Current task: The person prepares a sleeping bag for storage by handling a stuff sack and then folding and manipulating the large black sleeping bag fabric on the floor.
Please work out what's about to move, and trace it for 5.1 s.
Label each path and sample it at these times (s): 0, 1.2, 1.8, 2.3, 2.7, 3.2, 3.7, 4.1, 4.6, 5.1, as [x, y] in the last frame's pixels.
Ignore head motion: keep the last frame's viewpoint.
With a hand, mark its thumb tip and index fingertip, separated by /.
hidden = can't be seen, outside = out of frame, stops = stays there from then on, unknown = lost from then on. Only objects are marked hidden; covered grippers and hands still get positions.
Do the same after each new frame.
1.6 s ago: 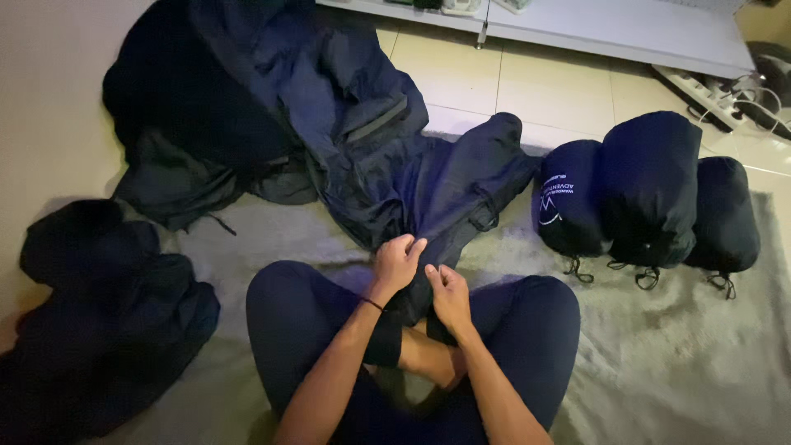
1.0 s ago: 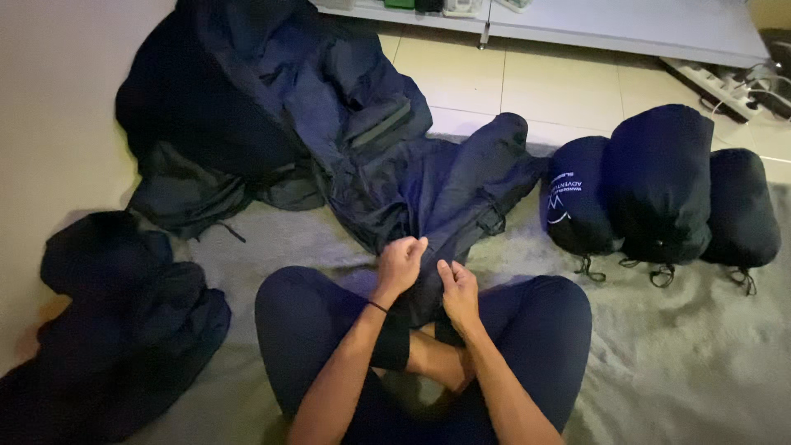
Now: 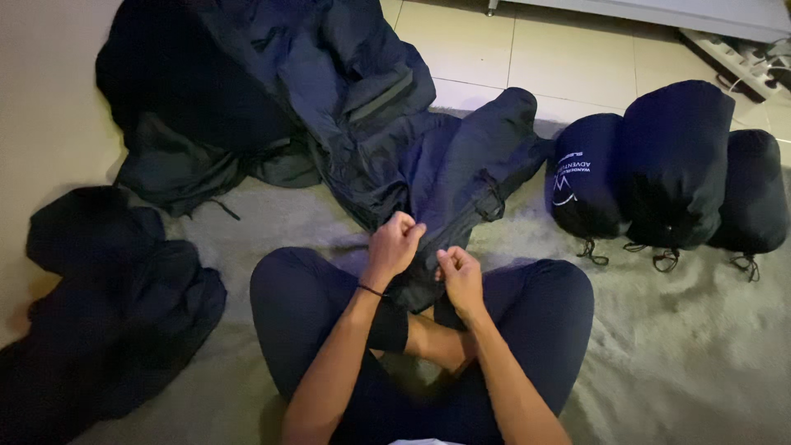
left hand: [426, 230]/[414, 231] [416, 219]/[404, 225] [437, 229]/[430, 242] [432, 226]/[423, 236] [426, 223]/[420, 237] [428, 246]/[420, 248] [452, 246]/[439, 261] [444, 244]/[436, 256] [430, 221]/[419, 235] [443, 248]/[434, 248]
right hand: [440, 252]/[442, 266] [438, 253]/[435, 274] [449, 245]/[441, 258] [447, 248]/[453, 262] [442, 250]/[450, 260] [454, 247]/[478, 236] [497, 247]/[514, 241] [468, 246]/[472, 233] [458, 248]/[459, 268] [487, 235]/[480, 253]

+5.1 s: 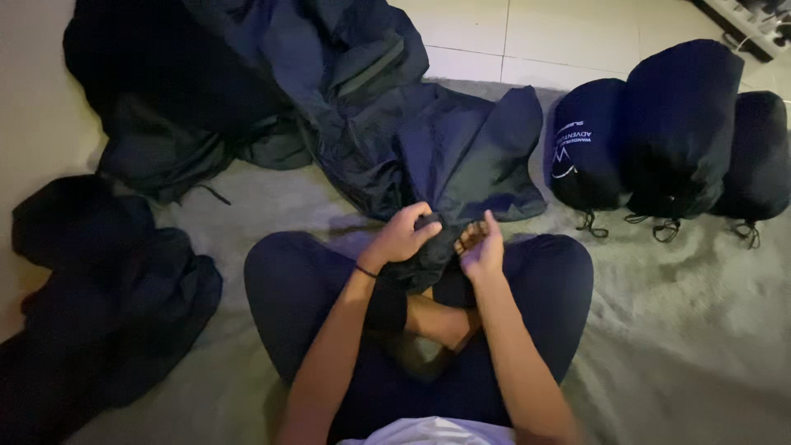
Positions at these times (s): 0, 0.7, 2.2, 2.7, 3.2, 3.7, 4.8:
left hand: [439, 224]/[431, 225] [426, 207]/[422, 213] [421, 217]/[418, 218] [432, 209]/[429, 223] [426, 198]/[425, 215] [421, 205]/[423, 215] [425, 206]/[422, 207]
right hand: [485, 210]/[477, 228] [475, 155]/[477, 149] [451, 218]/[465, 228] [441, 218]/[453, 234] [462, 202]/[464, 217] [437, 228]/[445, 230] [436, 235]/[440, 246]

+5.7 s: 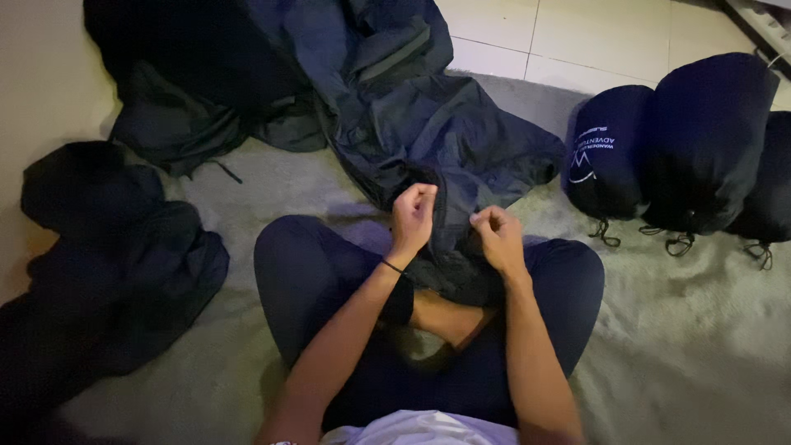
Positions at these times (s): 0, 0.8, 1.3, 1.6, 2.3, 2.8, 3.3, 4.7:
left hand: [432, 186]/[435, 202] [443, 200]/[445, 207] [457, 200]/[438, 222] [453, 200]/[441, 214] [442, 192]/[439, 206] [451, 202]/[446, 213] [448, 199]/[439, 204] [467, 227]/[460, 224]
right hand: [475, 217]/[475, 226] [449, 232]/[459, 240] [469, 212]/[473, 224] [465, 216]/[473, 224] [475, 214]/[478, 222] [472, 210]/[476, 218] [472, 210]/[470, 221] [481, 209]/[479, 217]

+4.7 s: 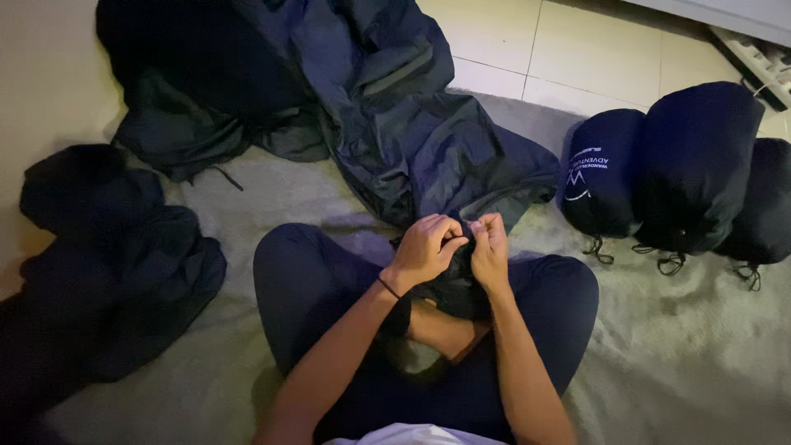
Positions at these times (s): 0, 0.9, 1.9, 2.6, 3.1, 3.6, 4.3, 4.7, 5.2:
large black sleeping bag: [436, 167] [432, 189] [414, 200] [466, 173] [457, 204] [456, 215] [478, 229] [523, 218] [486, 240]
left hand: [465, 239]/[458, 235] [379, 333]/[385, 325] [463, 302]/[444, 293] [485, 317]/[466, 314] [489, 307]/[469, 297] [475, 259]/[447, 271] [500, 414]/[497, 412] [485, 410]/[477, 403] [532, 251]/[510, 211]
right hand: [478, 222]/[476, 230] [528, 215]/[527, 222] [495, 166]/[494, 172] outside [527, 136]/[530, 131] [463, 193]/[471, 188] [584, 59]/[587, 48] [781, 20]/outside [559, 203]/[564, 188]

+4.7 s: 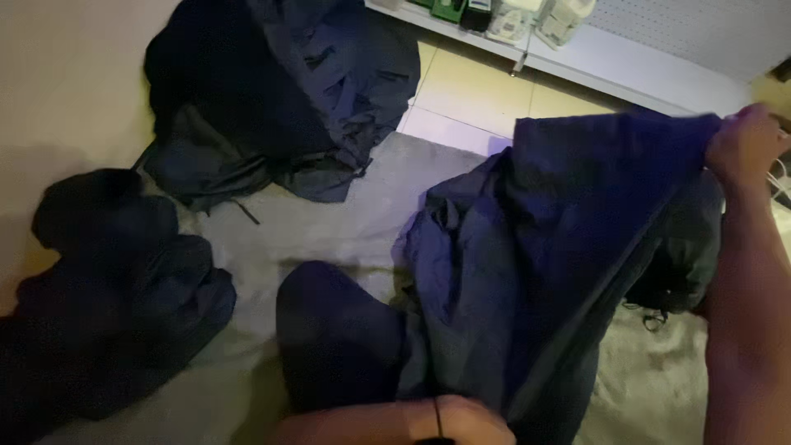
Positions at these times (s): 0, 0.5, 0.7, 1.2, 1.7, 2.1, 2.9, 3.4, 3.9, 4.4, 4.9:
large black sleeping bag: [525, 266] [499, 282] [490, 291] [482, 287] [482, 288] [483, 285] stops
left hand: outside [545, 293]/[524, 256] [515, 289]/[507, 270] [489, 292]/[479, 277] [499, 281]/[492, 270] [503, 271]/[501, 259] [484, 253]/[475, 263] [480, 268]/[480, 274] [490, 259]/[483, 268] [484, 266]/[480, 263] [489, 261]/[462, 267]
right hand: [729, 123]/[736, 117] [563, 253]/[568, 240] [534, 269]/[541, 269] [579, 258]/[564, 264] [503, 270]/[519, 263] [527, 261]/[528, 266] [485, 281]/[490, 282] [486, 291]/[493, 297] [479, 292]/[481, 295] [488, 295]/[492, 293] [474, 291]/[480, 292]

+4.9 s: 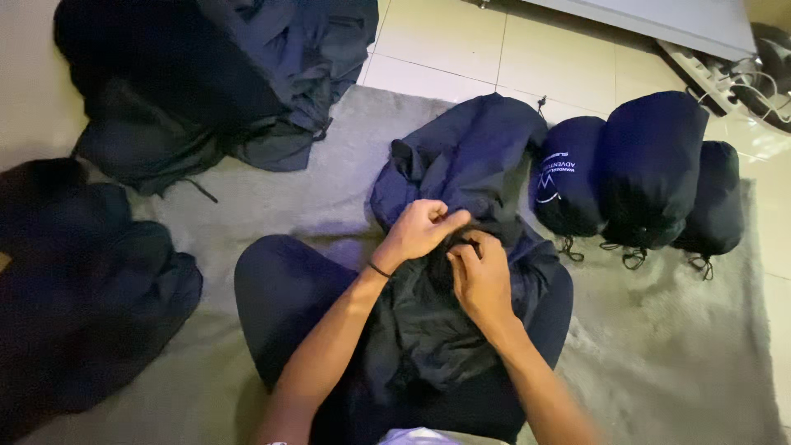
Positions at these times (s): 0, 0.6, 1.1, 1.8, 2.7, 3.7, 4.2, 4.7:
large black sleeping bag: [460, 241] [461, 244] [459, 241] [466, 242] [459, 241] [460, 240] [460, 241] [479, 212]
left hand: [463, 221]/[436, 230] [456, 221]/[433, 235] [464, 240]/[452, 221] [451, 276]/[440, 271] [480, 242]/[471, 203] [478, 222]/[481, 225] [444, 220]/[438, 204] [419, 192]/[402, 193]
right hand: [450, 253]/[456, 254] [459, 267]/[460, 271] [487, 241]/[490, 242] [591, 179]/[588, 182] [519, 191]/[520, 198] [507, 192]/[507, 198] [480, 265]/[483, 222] [641, 23]/[683, 3]

